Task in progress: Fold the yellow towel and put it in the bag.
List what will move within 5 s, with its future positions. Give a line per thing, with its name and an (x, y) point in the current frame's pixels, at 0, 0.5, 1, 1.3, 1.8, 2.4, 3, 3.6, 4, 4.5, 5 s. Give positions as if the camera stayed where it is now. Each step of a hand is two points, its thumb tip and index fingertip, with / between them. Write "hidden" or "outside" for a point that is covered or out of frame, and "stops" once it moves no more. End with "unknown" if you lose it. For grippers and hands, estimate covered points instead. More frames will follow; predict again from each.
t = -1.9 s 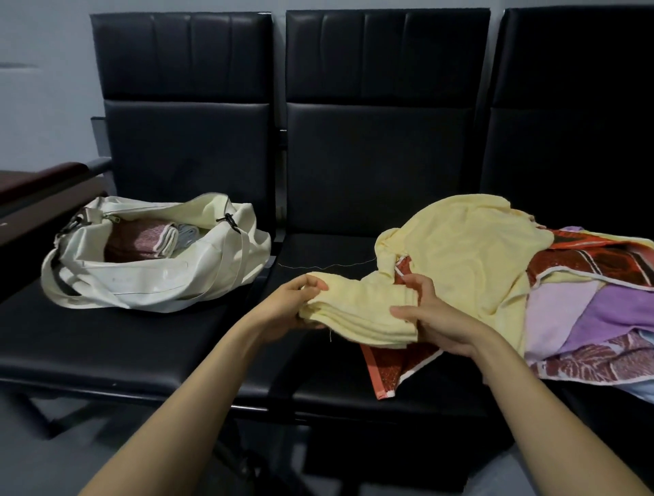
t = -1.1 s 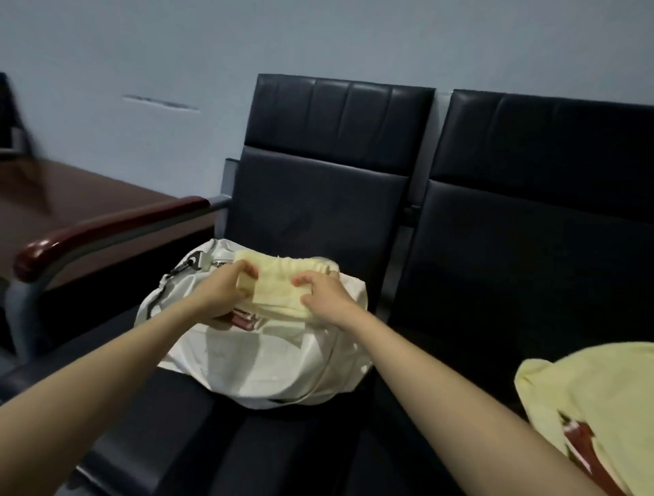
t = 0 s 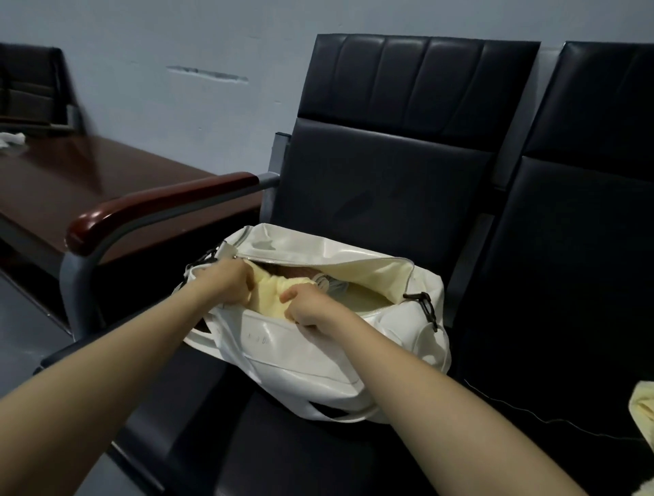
yellow towel: (270, 294) (275, 294) (282, 307) (277, 293) stops
yellow towel: outside outside outside outside outside outside outside (639, 450) (632, 439) (619, 468) (613, 469)
left hand: (243, 291)/(254, 287) (253, 268)/(258, 270) (269, 283)/(274, 285) (374, 319)/(380, 319) outside outside outside outside outside outside (581, 495)/outside
right hand: (296, 310)/(281, 299) (283, 318)/(270, 304) (312, 302)/(293, 293) (450, 322)/(437, 307) outside outside outside outside outside outside outside

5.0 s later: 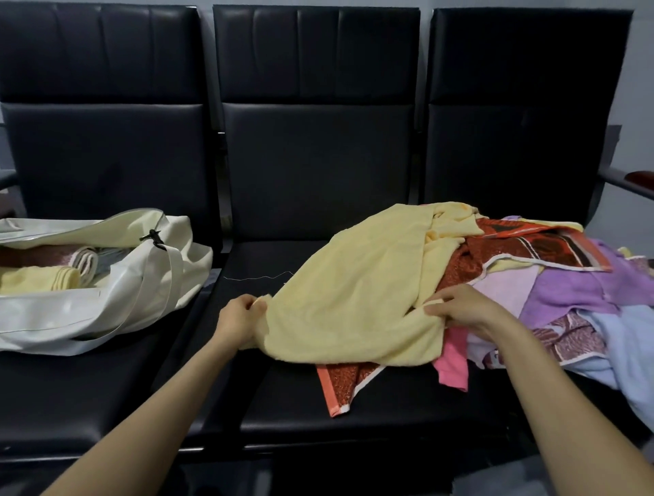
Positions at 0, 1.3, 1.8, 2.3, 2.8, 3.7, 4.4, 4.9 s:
yellow towel: (358, 291) (367, 320) (364, 309) (371, 311) (369, 308) (349, 260) (330, 247) (327, 218)
left hand: (261, 300)/(263, 308) (258, 371)/(249, 365) (283, 298)/(280, 301) (310, 301)/(310, 303) (297, 281)/(301, 287) (190, 158)/(201, 132) (135, 106)/(139, 81) (79, 53)/(72, 20)
right hand: (423, 310)/(420, 307) (454, 365)/(458, 361) (449, 295)/(447, 293) (450, 301)/(445, 301) (446, 299)/(441, 291) (510, 144)/(508, 115) (525, 116)/(517, 94) (544, 59)/(548, 19)

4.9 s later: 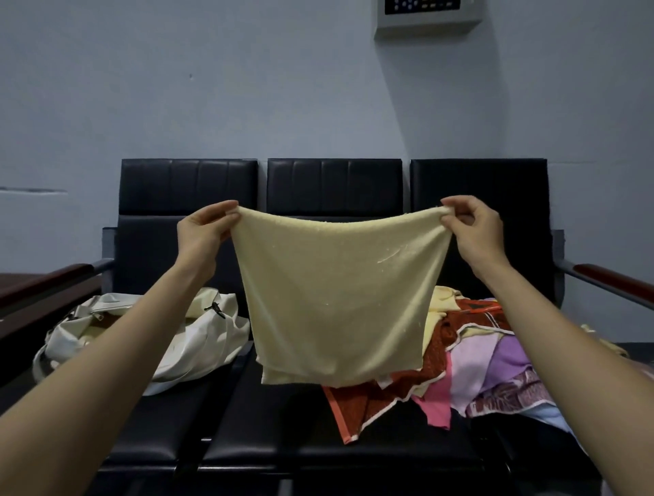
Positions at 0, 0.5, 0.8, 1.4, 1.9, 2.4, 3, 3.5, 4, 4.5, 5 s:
yellow towel: (339, 297) (344, 330) (336, 303) (334, 326) (335, 355) (337, 386) (333, 391) (330, 392) (340, 390) (374, 392) (378, 390)
left hand: (238, 217)/(236, 204) (254, 249)/(268, 234) (249, 224)/(249, 216) (231, 217)/(229, 200) (264, 284)/(263, 273) (246, 356)/(254, 348) (237, 406)/(241, 410) (273, 384)/(261, 389) (305, 355)/(311, 336) (380, 361)/(379, 342) (343, 383)/(339, 380)
right hand: (443, 216)/(442, 201) (432, 233)/(421, 223) (424, 225)/(423, 218) (442, 218)/(447, 211) (400, 282)/(400, 275) (411, 364)/(405, 355) (422, 431)/(418, 423) (359, 406)/(343, 395) (371, 399)/(351, 386) (389, 347)/(386, 356) (417, 372)/(413, 358)

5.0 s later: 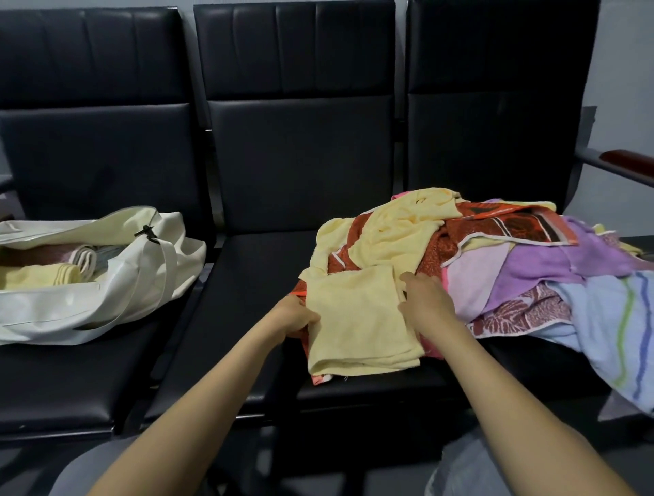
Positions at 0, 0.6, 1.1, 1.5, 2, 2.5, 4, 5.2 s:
yellow towel: (360, 320) (362, 316) (326, 274) (316, 313) (315, 290) (312, 290) (230, 245) (141, 254)
left hand: (317, 315)/(312, 313) (350, 288)/(346, 280) (310, 237)/(314, 224) (276, 286)/(276, 267) (278, 298)/(274, 253) (271, 302)/(264, 280) (180, 263)/(193, 235) (118, 261)/(118, 243)
right hand: (407, 297)/(403, 280) (387, 307)/(378, 301) (360, 269)/(341, 275) (350, 290)/(344, 266) (356, 299)/(344, 265) (351, 292)/(349, 271) (254, 253)/(234, 237) (157, 249)/(152, 252)

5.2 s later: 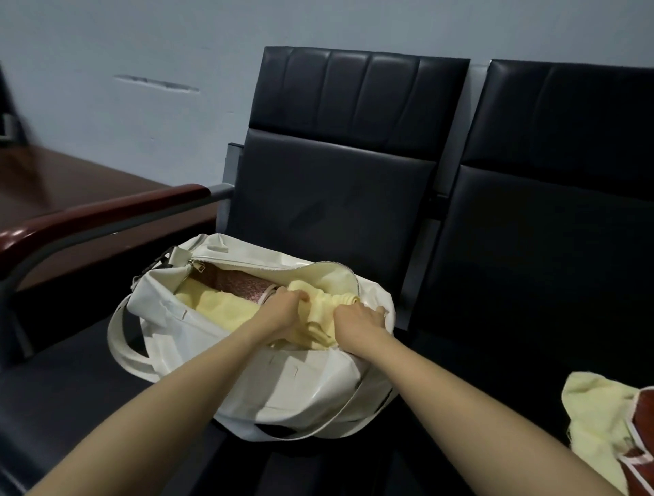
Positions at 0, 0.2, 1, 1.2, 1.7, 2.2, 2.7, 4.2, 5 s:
yellow towel: (319, 315) (321, 315) (316, 312) (321, 310) (295, 301) stops
left hand: (302, 323)/(305, 296) (293, 307)/(304, 294) (312, 330)/(313, 314) (303, 317)/(310, 297) (366, 309)/(368, 298) outside outside outside outside
right hand: (352, 330)/(343, 328) (350, 329)/(344, 326) (332, 334)/(334, 325) (347, 318)/(339, 322) (447, 291)/(433, 302) outside outside outside outside

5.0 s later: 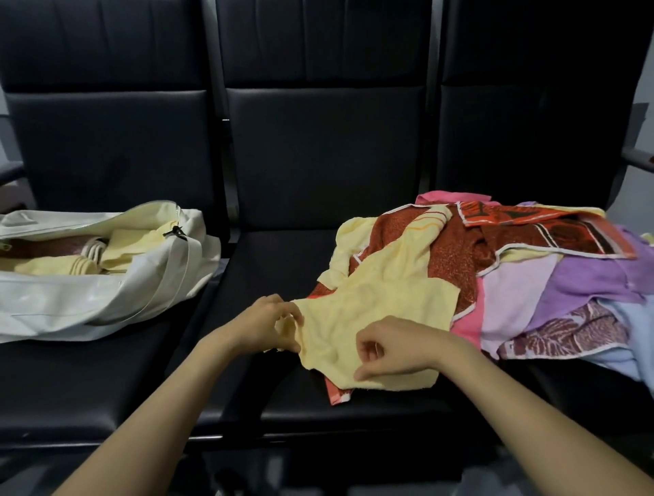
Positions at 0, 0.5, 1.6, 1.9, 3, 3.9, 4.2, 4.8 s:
yellow towel with striped end: (380, 307) (376, 296) (379, 299) (380, 308) (376, 305) (382, 320) (378, 320) (398, 310)
left hand: (299, 347)/(303, 327) (308, 291)/(302, 291) (279, 307)/(281, 311) (291, 325)/(283, 326) (324, 341)/(325, 340) (314, 299)/(310, 307) (333, 310)/(325, 316) (333, 282)/(348, 288)
right hand: (352, 377)/(367, 363) (362, 323)/(358, 316) (426, 315)/(427, 313) (457, 340)/(452, 334) (439, 283)/(442, 285) (432, 286)/(434, 285) (410, 285)/(410, 287) (484, 255)/(491, 257)

